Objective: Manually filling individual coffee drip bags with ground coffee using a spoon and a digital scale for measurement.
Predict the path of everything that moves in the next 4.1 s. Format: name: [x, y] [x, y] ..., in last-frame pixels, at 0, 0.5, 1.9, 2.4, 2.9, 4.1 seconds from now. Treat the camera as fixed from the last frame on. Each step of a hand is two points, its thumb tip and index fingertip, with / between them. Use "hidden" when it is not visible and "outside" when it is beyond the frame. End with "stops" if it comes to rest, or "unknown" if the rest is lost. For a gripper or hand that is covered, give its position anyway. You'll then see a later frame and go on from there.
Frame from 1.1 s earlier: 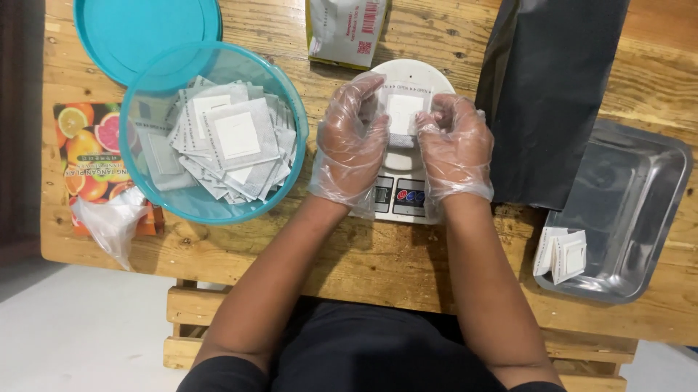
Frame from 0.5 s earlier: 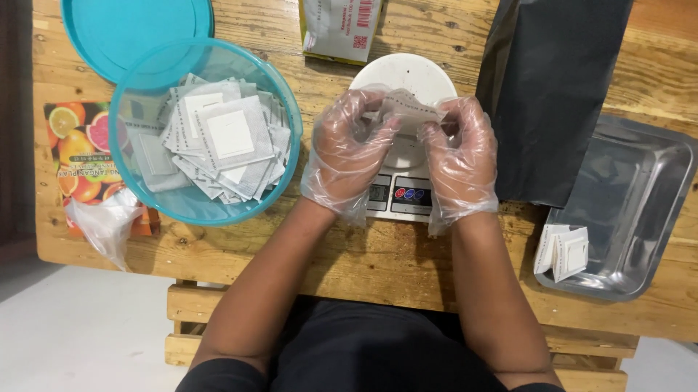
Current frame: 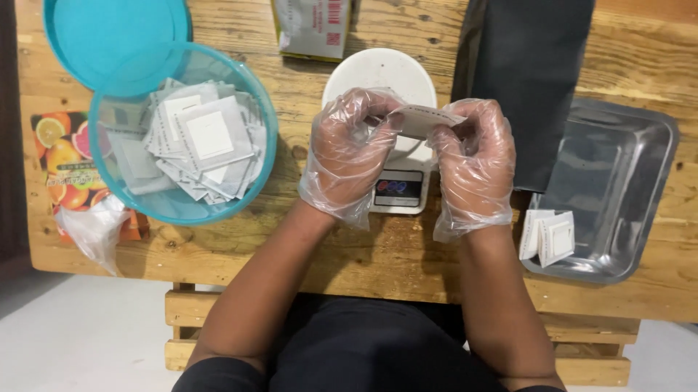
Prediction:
white paper coffee drip bag: [422, 121] [575, 156] [622, 218] [585, 226] [582, 226] [561, 222]
left hand: [412, 108]/[400, 109] [574, 141]/[574, 145] [610, 217]/[615, 213] [592, 262]/[577, 202] [555, 246]/[564, 221] [559, 262]/[554, 219]
right hand: [439, 123]/[453, 112] [571, 158]/[592, 159] [630, 213]/[629, 202] [589, 218]/[581, 206] [595, 225]/[596, 222] [564, 219]/[570, 216]

